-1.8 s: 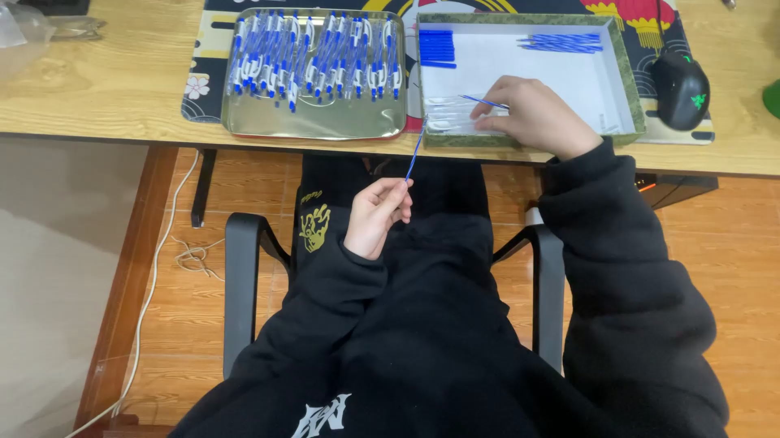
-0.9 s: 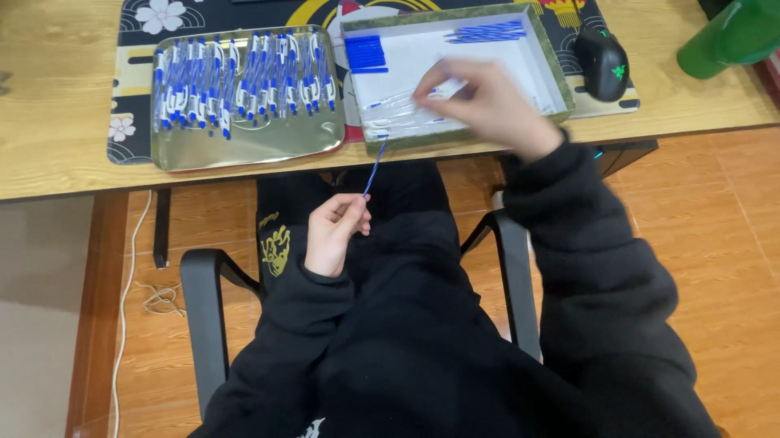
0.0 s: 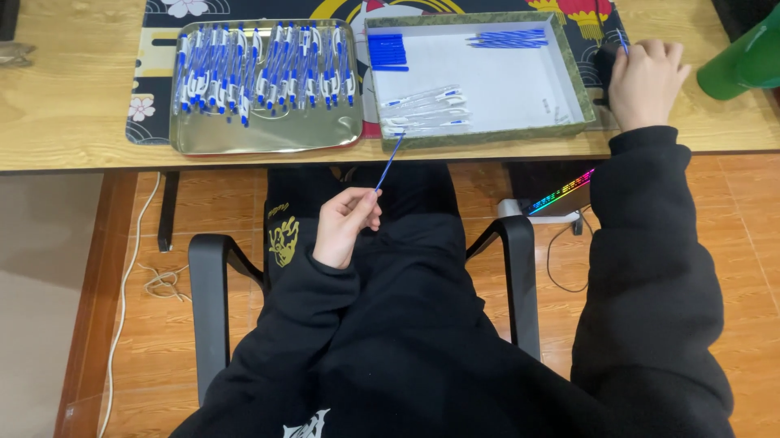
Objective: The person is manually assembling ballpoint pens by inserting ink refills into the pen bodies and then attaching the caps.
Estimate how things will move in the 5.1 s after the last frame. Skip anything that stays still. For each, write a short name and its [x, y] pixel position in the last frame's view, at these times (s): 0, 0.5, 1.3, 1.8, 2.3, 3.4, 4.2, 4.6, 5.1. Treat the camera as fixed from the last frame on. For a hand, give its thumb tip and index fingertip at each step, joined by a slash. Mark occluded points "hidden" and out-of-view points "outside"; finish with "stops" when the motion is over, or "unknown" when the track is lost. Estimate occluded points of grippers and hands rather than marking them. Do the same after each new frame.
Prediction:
blue ink refill: [623, 43] [443, 145] [495, 66] [518, 30] [571, 98] [529, 165] [433, 207] [421, 219] [427, 214]
blue ink refill: [390, 163] [393, 174] [498, 46] hidden hidden hidden hidden hidden hidden
clear pen barrel with white clip: hidden hidden hidden hidden hidden [240, 108] [389, 211] [380, 202] [381, 202]
blue pen plunger: hidden hidden hidden hidden hidden [238, 112] [355, 182] stops
left hand: [375, 196]/[382, 193] [379, 199]/[384, 196] [362, 196]/[377, 202] [370, 203]/[380, 206] [295, 97]/[297, 92] [250, 104]/[247, 96] [364, 190]/[362, 165] [360, 188]/[357, 167] [375, 196]/[372, 175]
right hand: [623, 50]/[630, 57] [415, 152]/[410, 152] [514, 58]/[520, 44] [516, 40]/[522, 42] [566, 87]/[528, 93] [532, 151]/[494, 157] [406, 197]/[391, 198] [392, 207]/[379, 201] [398, 205]/[383, 200]

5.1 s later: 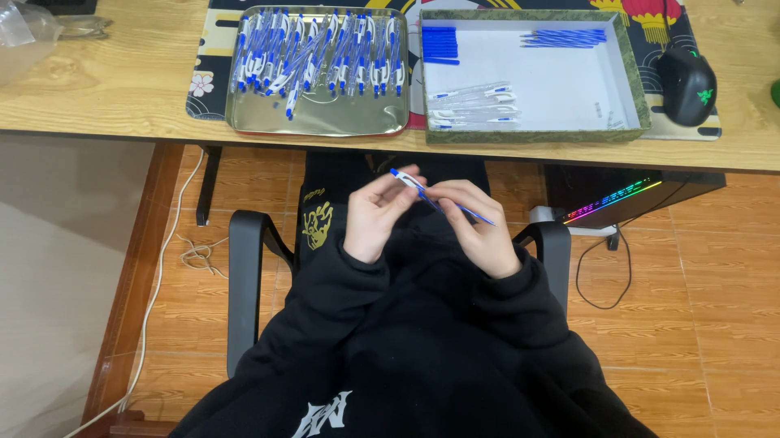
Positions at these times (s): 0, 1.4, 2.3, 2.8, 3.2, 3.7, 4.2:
blue ink refill: [469, 211] [508, 204] [558, 66] [582, 2] [665, 49] [670, 42] [617, 53]
clear pen barrel with white clip: [423, 195] [440, 211] [440, 205] [435, 213] [434, 219] [430, 219] [428, 229]
blue pen plunger: [395, 172] [458, 201] [441, 69] hidden hidden hidden hidden
left hand: [417, 188]/[414, 167] [442, 215]/[449, 205] [439, 214]/[447, 206] [439, 216]/[446, 208] [442, 217]/[449, 209] [437, 214]/[445, 197] [437, 209]/[439, 206]
right hand: [441, 199]/[426, 192] [462, 191]/[454, 192] [453, 63]/[452, 69] [581, 4]/[588, 22] [664, 54]/[675, 70] [668, 44]/[675, 49] [598, 44]/[580, 64]

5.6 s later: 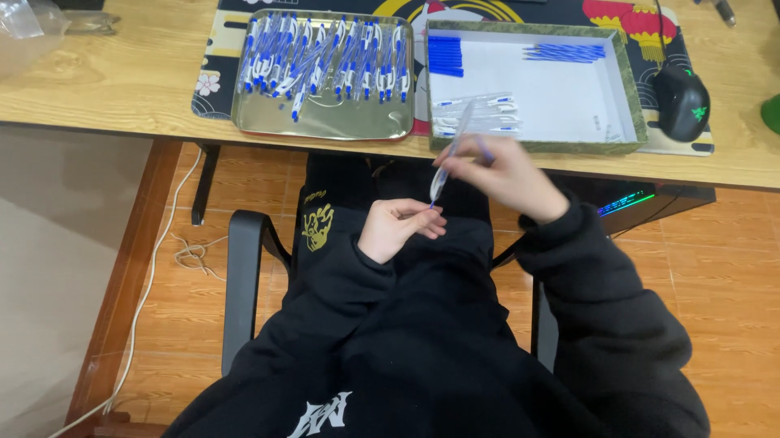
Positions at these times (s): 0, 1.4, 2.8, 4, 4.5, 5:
blue ink refill: [484, 150] [489, 123] [645, 63] [494, 134] [595, 87] [592, 81]
blue ink refill: [436, 198] [434, 174] [441, 170] [463, 129] hidden hidden
left hand: [435, 213]/[440, 211] [427, 205]/[432, 205] [431, 207]/[435, 211] [423, 206]/[432, 194] [422, 200]/[436, 206] [428, 202]/[439, 210]
right hand: [441, 165]/[441, 167] [442, 138]/[428, 128] [646, 67]/[635, 77] [469, 133]/[461, 129] [577, 100]/[604, 118] [589, 83]/[583, 97]

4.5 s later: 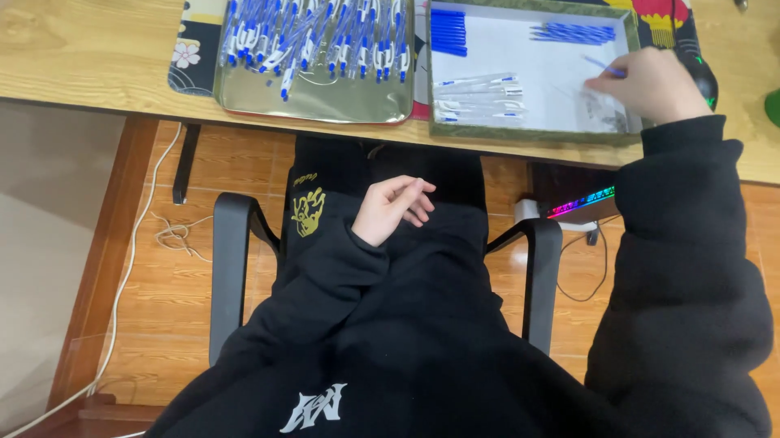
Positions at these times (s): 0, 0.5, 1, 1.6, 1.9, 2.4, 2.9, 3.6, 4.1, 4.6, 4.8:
blue ink refill: [606, 67] [603, 61] [583, 85] [585, 89] [596, 87] [609, 121] [633, 128] [532, 189] [513, 189] [477, 217] [463, 216]
clear pen barrel with white clip: hidden hidden hidden hidden hidden hidden [259, 30] [450, 201] [425, 203] [423, 195] [420, 187]
left hand: [422, 184]/[435, 190] [427, 187]/[438, 195] [389, 164]/[405, 167] [304, 62]/[294, 43] [294, 66]/[293, 64] [286, 66]/[283, 56] [266, 55]/[266, 50] [405, 180]/[416, 171] [402, 170]/[412, 165] [415, 180]/[418, 168] [409, 177]/[408, 165]
right hand: [586, 81]/[612, 101] [600, 63]/[591, 78] [574, 84]/[577, 117] [575, 86]/[578, 122] [583, 84]/[578, 111] [596, 103]/[571, 126] [627, 106]/[597, 125] [509, 166]/[480, 191] [512, 170]/[470, 178] [437, 192]/[427, 193] [428, 193]/[424, 191]

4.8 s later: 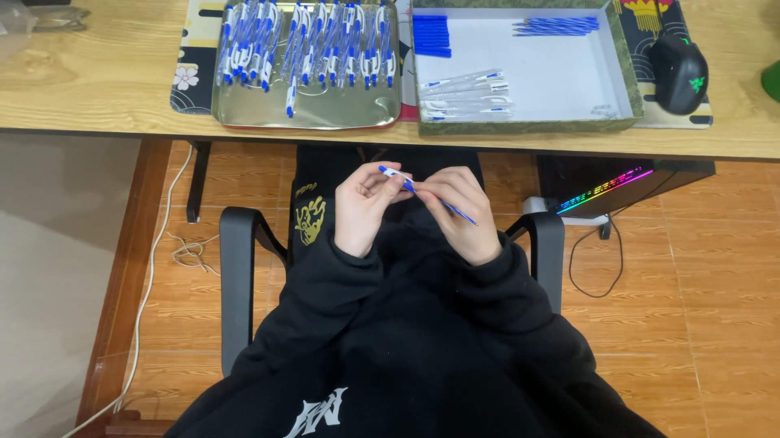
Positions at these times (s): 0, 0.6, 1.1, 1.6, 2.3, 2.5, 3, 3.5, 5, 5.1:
blue ink refill: [455, 209] [499, 181] [483, 195] [500, 16] outside outside [685, 11] outside [577, 34] [564, 33]
clear pen barrel with white clip: [412, 185] [411, 198] [431, 197] [430, 197] [428, 194] [428, 193] [434, 197] [419, 207] [504, 37] [507, 49]
blue pen plunger: [381, 169] [407, 174] [441, 191] [460, 28] hidden hidden hidden hidden hidden hidden
left hand: [401, 176]/[400, 165] [418, 190]/[417, 174] [431, 206]/[436, 194] [433, 207]/[437, 195] [428, 204]/[432, 191] [428, 204]/[432, 192] [433, 206]/[441, 190] [420, 195]/[426, 178] [400, 181]/[408, 182] [395, 177]/[406, 177]
right hand: [419, 189]/[414, 187] [474, 165]/[439, 184] [442, 186]/[432, 181] [467, 37]/[473, 20] outside outside/[610, 12] [682, 19]/[689, 50] outside/[640, 18] [515, 37]/[485, 24] [502, 43]/[488, 38]

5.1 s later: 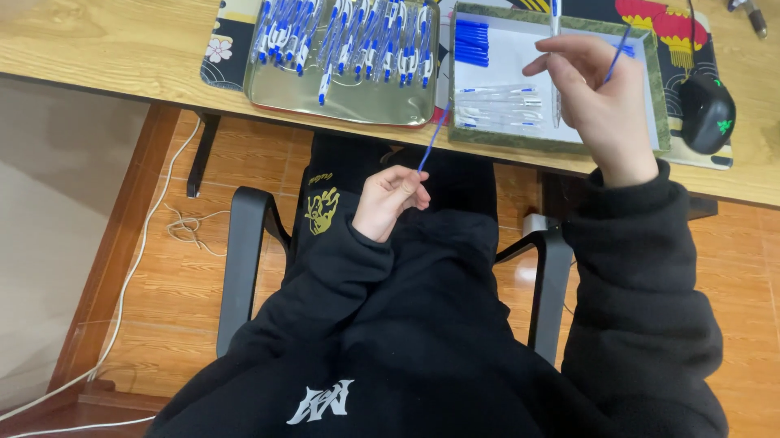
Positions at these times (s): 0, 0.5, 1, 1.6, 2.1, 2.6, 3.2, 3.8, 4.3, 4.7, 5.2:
blue ink refill: [617, 55] [535, 75] [558, 103] [554, 100] [567, 88] [597, 89] [589, 132] [758, 62] [596, 193] [670, 57] [696, 45]
clear pen barrel with white clip: [556, 63] [498, 96] hidden hidden hidden hidden hidden hidden hidden hidden hidden
blue ink refill: [433, 141] [429, 136] [434, 138] [433, 138] [433, 141] [455, 193] [451, 191] [452, 200] [562, 158] [653, 61] [658, 53]
left hand: [417, 177]/[426, 177] [415, 175]/[421, 182] [418, 177]/[424, 183] [416, 176]/[422, 183] [416, 177]/[420, 184] [427, 209]/[428, 211] [424, 201]/[426, 199] [424, 207]/[430, 204] [526, 198]/[550, 189] [585, 77]/[577, 67] [556, 77]/[534, 90]
right hand: [553, 56]/[538, 49] [508, 96]/[509, 93] [535, 135]/[562, 141] [539, 137]/[547, 137] [548, 102]/[555, 121] [571, 118]/[564, 114] [578, 149]/[564, 124] [715, 66]/[722, 71] [571, 171]/[555, 165] [671, 72]/[687, 51] [692, 45]/[690, 55]

